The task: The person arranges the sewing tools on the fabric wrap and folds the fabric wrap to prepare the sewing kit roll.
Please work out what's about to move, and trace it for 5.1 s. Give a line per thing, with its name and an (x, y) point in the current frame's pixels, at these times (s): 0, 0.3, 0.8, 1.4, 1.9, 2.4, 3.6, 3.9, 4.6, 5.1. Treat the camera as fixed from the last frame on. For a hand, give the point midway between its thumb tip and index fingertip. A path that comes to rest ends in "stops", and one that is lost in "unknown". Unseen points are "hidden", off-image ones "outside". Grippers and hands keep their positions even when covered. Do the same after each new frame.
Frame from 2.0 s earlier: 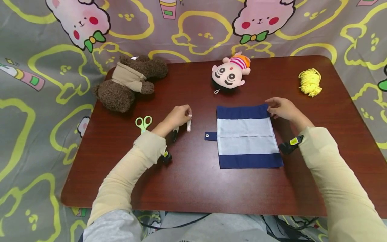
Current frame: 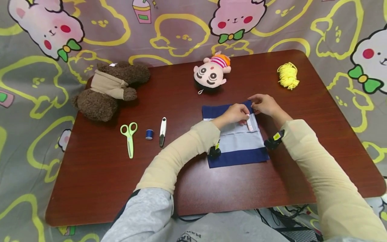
white and black thread snips: (163, 132) (163, 132) (163, 132) (163, 132) (163, 132) (163, 132) (163, 132) (163, 132) (170, 125) (205, 113)
left hand: (249, 116) (249, 115) (249, 117) (251, 123) (251, 123) (251, 119) (165, 116) (165, 119) (175, 110) (206, 99)

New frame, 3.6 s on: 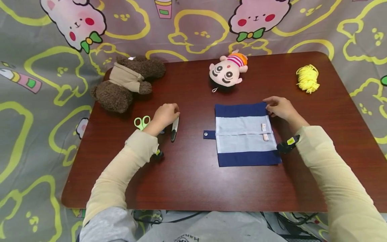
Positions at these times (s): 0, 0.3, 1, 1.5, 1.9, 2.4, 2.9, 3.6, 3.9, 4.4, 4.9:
white and black thread snips: (175, 128) (175, 127) (183, 121) (219, 112) (240, 111) (247, 116) (250, 124) (253, 132) stops
left hand: (178, 111) (178, 115) (188, 107) (220, 97) (241, 96) (246, 102) (251, 109) (253, 118) (253, 120) (253, 117) (214, 106)

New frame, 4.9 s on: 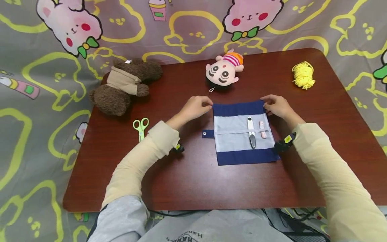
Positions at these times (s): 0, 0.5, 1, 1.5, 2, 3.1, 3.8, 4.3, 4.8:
blue thread spool: (160, 130) (160, 130) (160, 129) (164, 127) (210, 117) (239, 126) stops
left hand: (212, 105) (164, 115) (161, 127) (163, 125) (212, 115) (242, 125) stops

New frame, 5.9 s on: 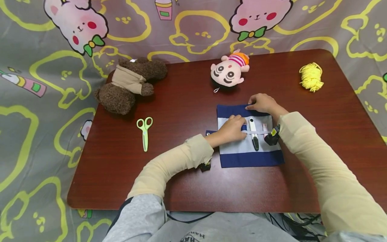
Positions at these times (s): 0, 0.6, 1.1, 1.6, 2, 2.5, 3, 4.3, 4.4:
blue thread spool: (244, 128) (244, 129) (243, 129) (243, 129) (244, 133) stops
left hand: (245, 130) (244, 132) (245, 132) (245, 134) (246, 136) (242, 130) (181, 117) (147, 120) (148, 119)
right hand: (248, 107) (248, 107) (249, 107) (248, 108) (248, 107) (263, 103) (267, 102) stops

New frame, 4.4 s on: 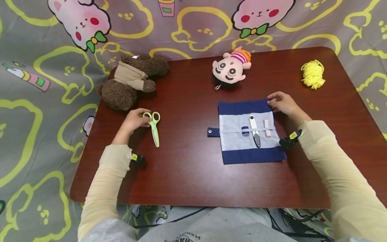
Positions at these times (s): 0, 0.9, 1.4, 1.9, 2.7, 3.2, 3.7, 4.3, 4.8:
light green scissors: (154, 126) (224, 103) (234, 111) (238, 120) (239, 125) (241, 132) (241, 131) (232, 120) (232, 120)
left hand: (150, 115) (218, 90) (230, 97) (234, 107) (232, 111) (234, 117) (236, 117) (238, 165) (234, 165)

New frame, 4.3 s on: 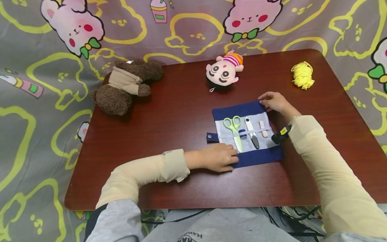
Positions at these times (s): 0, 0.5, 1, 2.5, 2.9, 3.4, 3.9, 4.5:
navy and light blue fabric wrap: (246, 133) (246, 134) (239, 135) (225, 131) (224, 128) (224, 126) stops
left hand: (234, 165) (231, 165) (215, 145) (211, 145) (203, 146) (202, 132) (201, 130) (200, 137)
right hand: (260, 101) (260, 101) (268, 112) (258, 155) (260, 147) (256, 130) (254, 129) (250, 138)

